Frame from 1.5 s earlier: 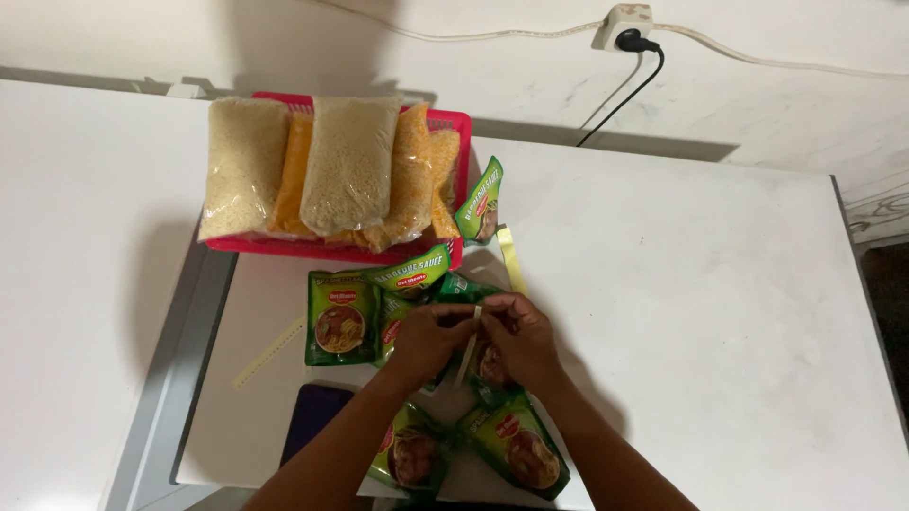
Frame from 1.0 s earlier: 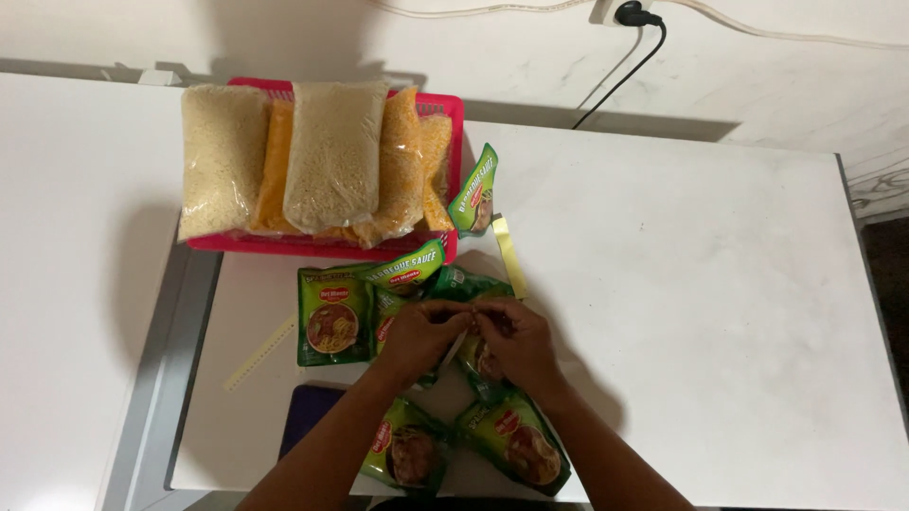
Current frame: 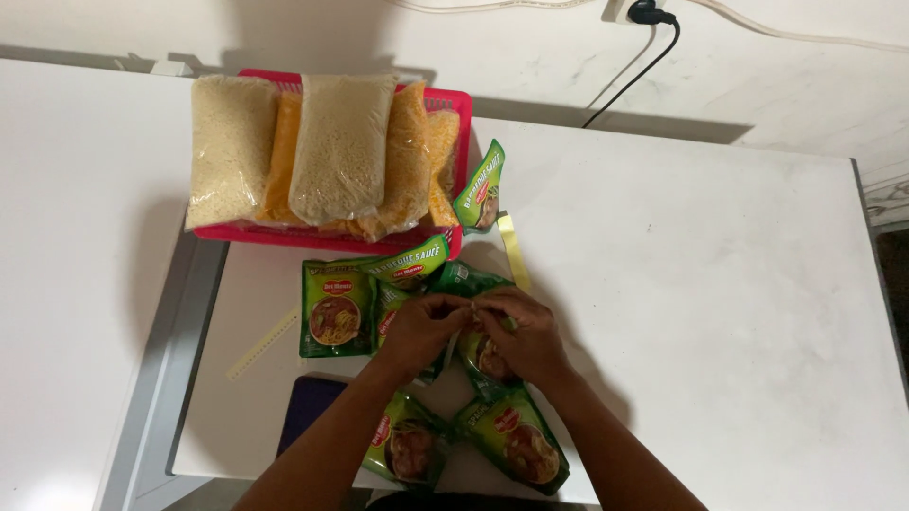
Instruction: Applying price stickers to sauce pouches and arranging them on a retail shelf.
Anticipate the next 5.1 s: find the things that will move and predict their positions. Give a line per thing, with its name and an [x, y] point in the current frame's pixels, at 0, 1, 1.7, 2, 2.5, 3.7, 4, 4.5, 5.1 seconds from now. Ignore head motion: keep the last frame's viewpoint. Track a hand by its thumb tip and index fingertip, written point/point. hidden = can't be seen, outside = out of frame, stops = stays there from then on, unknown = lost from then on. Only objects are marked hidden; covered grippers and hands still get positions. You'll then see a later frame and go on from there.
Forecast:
green barbeque sauce pouch: [489, 349] [487, 342] [483, 343] [485, 342] [484, 344] [485, 340] [488, 343] [516, 320] [497, 278]
thin yellow price sticker strip: [456, 338] [447, 332] [445, 333] [445, 333] [447, 331] [437, 316] [424, 368] [463, 319] [461, 285]
left hand: [467, 312]/[472, 309] [454, 303]/[458, 305] [450, 300]/[456, 298] [450, 299]/[457, 300] [450, 300]/[457, 300] [445, 297]/[450, 304] [450, 299]/[448, 310] [491, 310]/[472, 300] [504, 278]/[507, 276]
right hand: [482, 316]/[478, 302] [489, 317]/[486, 302] [494, 329]/[485, 314] [497, 328]/[492, 306] [491, 337]/[480, 327] [512, 300]/[515, 294] [506, 300]/[506, 300] [557, 278]/[534, 279] [507, 319]/[522, 264]

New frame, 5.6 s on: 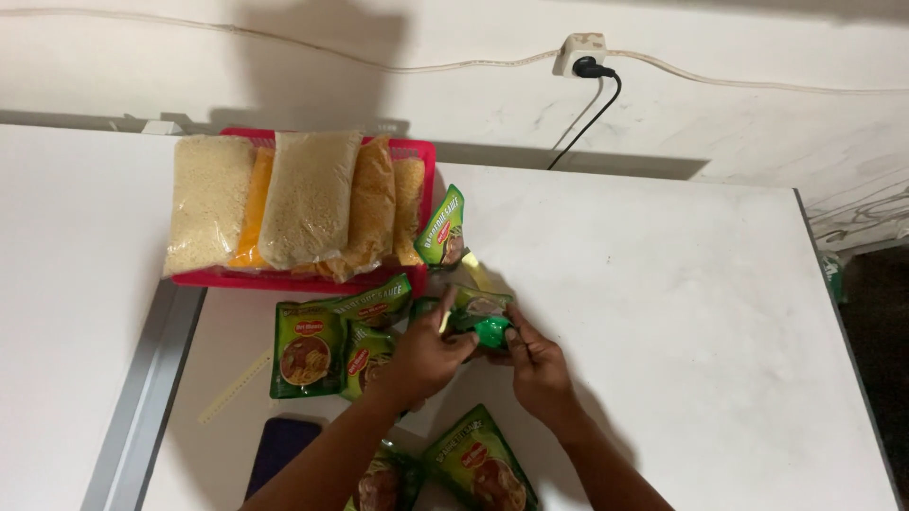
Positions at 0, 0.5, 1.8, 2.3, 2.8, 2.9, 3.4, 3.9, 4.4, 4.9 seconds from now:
green barbeque sauce pouch: [483, 314] [481, 314] [524, 277] outside outside outside outside outside outside outside
thin yellow price sticker strip: [445, 321] [450, 327] [460, 281] [473, 74] outside outside outside hidden hidden hidden
left hand: [478, 342]/[451, 289] [468, 325]/[467, 304] [504, 284]/[512, 279] [558, 122]/[549, 90] outside outside outside outside outside outside
right hand: [508, 336]/[504, 305] [510, 332]/[516, 303] [572, 225]/[539, 234] outside outside outside outside outside outside outside

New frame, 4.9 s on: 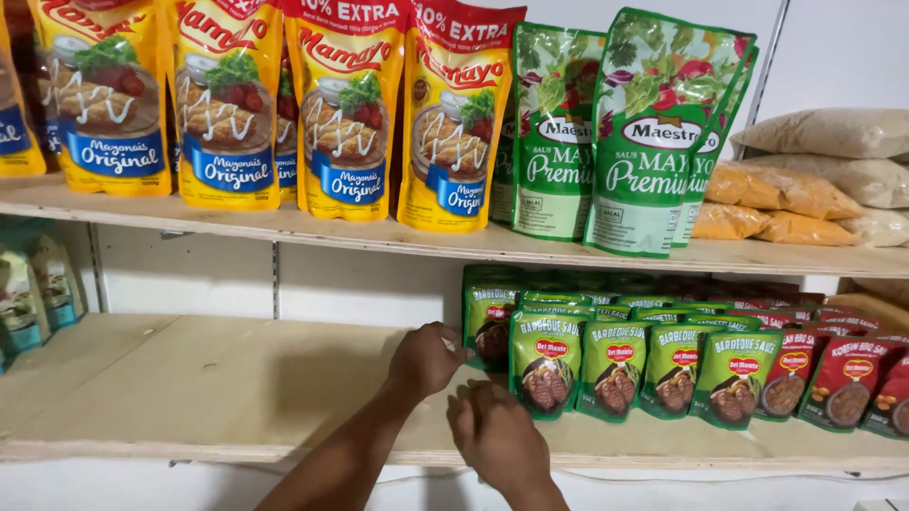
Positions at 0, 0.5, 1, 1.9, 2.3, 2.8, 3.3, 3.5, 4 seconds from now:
left hand: [470, 364]/[453, 348] outside outside outside outside stops
right hand: [461, 404]/[464, 399] [456, 502]/[451, 479] outside outside outside outside outside outside outside

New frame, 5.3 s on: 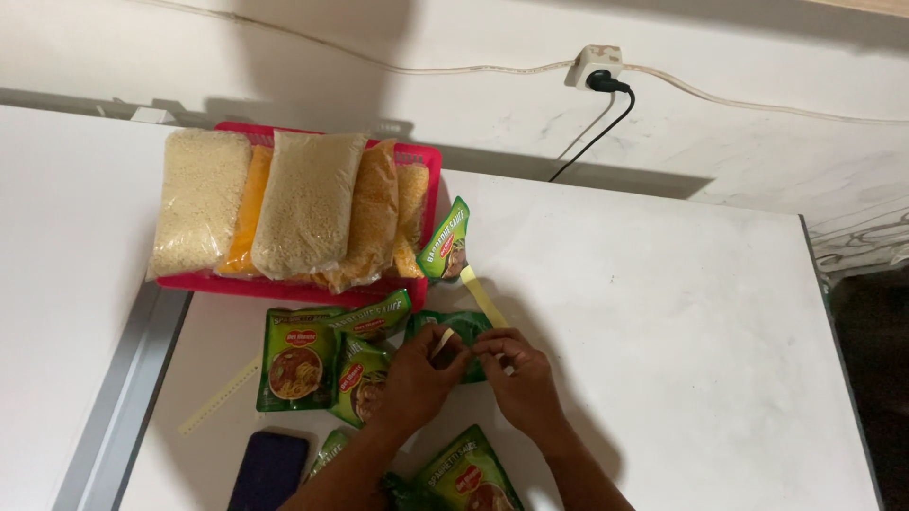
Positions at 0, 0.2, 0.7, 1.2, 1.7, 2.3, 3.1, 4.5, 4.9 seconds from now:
green barbeque sauce pouch: [445, 244] [445, 244] [445, 244] [447, 241] [490, 263] [484, 328] [486, 333] [489, 294] [484, 300]
thin yellow price sticker strip: [443, 341] [437, 338] [444, 343] [451, 300] [458, 246] [478, 293] [478, 300] hidden hidden
left hand: [468, 356]/[458, 346] [463, 352]/[453, 349] [469, 351]/[457, 350] [454, 252]/[427, 233] [464, 245]/[459, 230] [483, 298]/[478, 286] [490, 307]/[487, 294] [502, 299]/[502, 304] [498, 302]/[499, 310]
right hand: [485, 357]/[477, 353] [484, 353]/[479, 341] [483, 353]/[483, 349] [505, 341]/[495, 334] [507, 336]/[507, 332] [488, 333]/[487, 331] [491, 335]/[503, 332] [492, 338]/[513, 291] [508, 344]/[513, 298]

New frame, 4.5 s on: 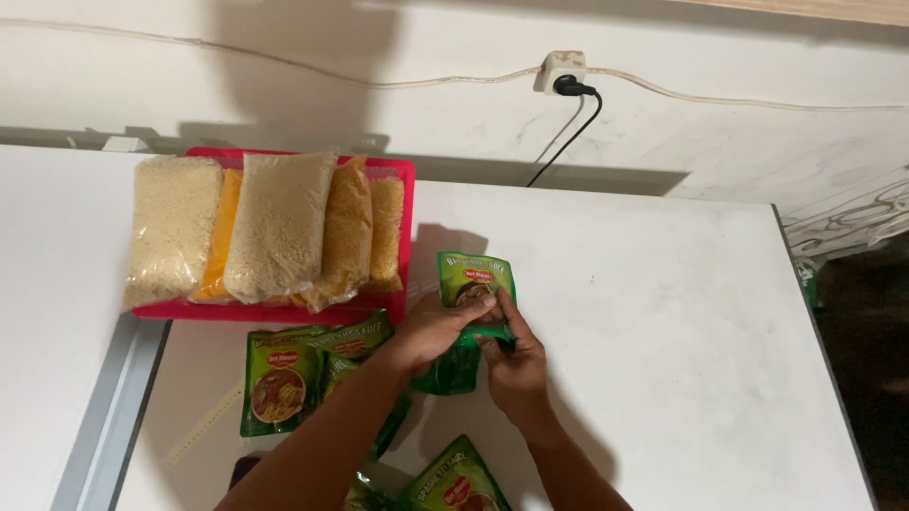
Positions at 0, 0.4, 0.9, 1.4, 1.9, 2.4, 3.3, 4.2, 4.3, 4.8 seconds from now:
green barbeque sauce pouch: [477, 294] [473, 300] [497, 285] [562, 121] outside outside outside outside outside outside
thin yellow price sticker strip: hidden hidden hidden [480, 117] hidden hidden outside outside outside hidden
left hand: [489, 299]/[490, 304] [485, 301]/[488, 310] [509, 299]/[514, 296] [545, 200]/[541, 152] outside outside outside outside outside outside
right hand: [482, 338]/[501, 291] [498, 342]/[501, 297] [531, 319]/[534, 289] [601, 189]/[606, 151] [574, 30]/outside [531, 61]/outside [527, 51]/outside [528, 47]/outside [525, 49]/[538, 3] [549, 47]/outside

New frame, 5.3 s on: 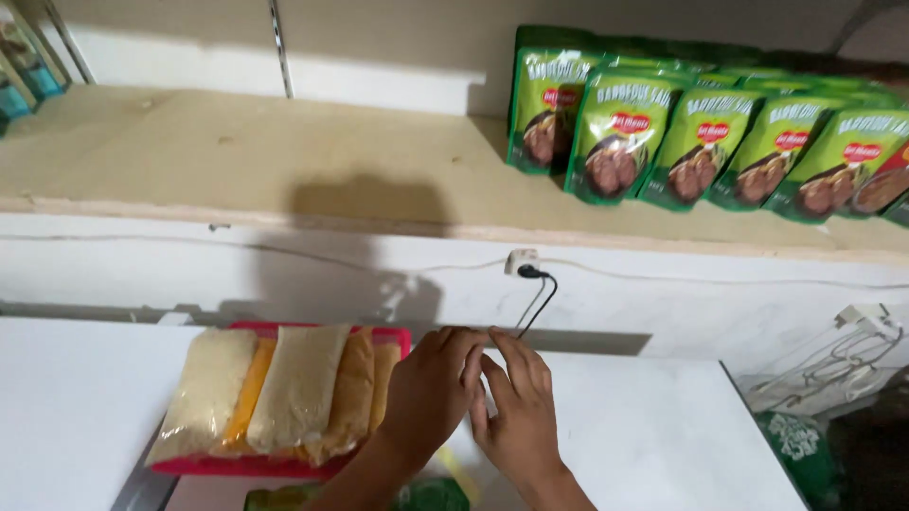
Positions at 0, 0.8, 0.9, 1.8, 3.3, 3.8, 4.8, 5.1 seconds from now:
green barbeque sauce pouch: [432, 497] [441, 490] [441, 495] [456, 473] [461, 456] stops
thin yellow price sticker strip: hidden hidden hidden hidden hidden [447, 509] [465, 486] [463, 488]
left hand: [479, 354]/[479, 340] [438, 490]/[431, 473] [443, 484]/[436, 477] [456, 506]/[443, 481] [433, 502]/[439, 451] [433, 482]/[448, 447] [458, 499]/[459, 492] [457, 496]/[465, 493]
right hand: [476, 384]/[478, 356] outside/[445, 505] [462, 500]/[455, 486] outside/[465, 490] [476, 505]/[474, 477] [482, 499]/[479, 479] [470, 497]/[475, 482] [470, 499]/[469, 481]

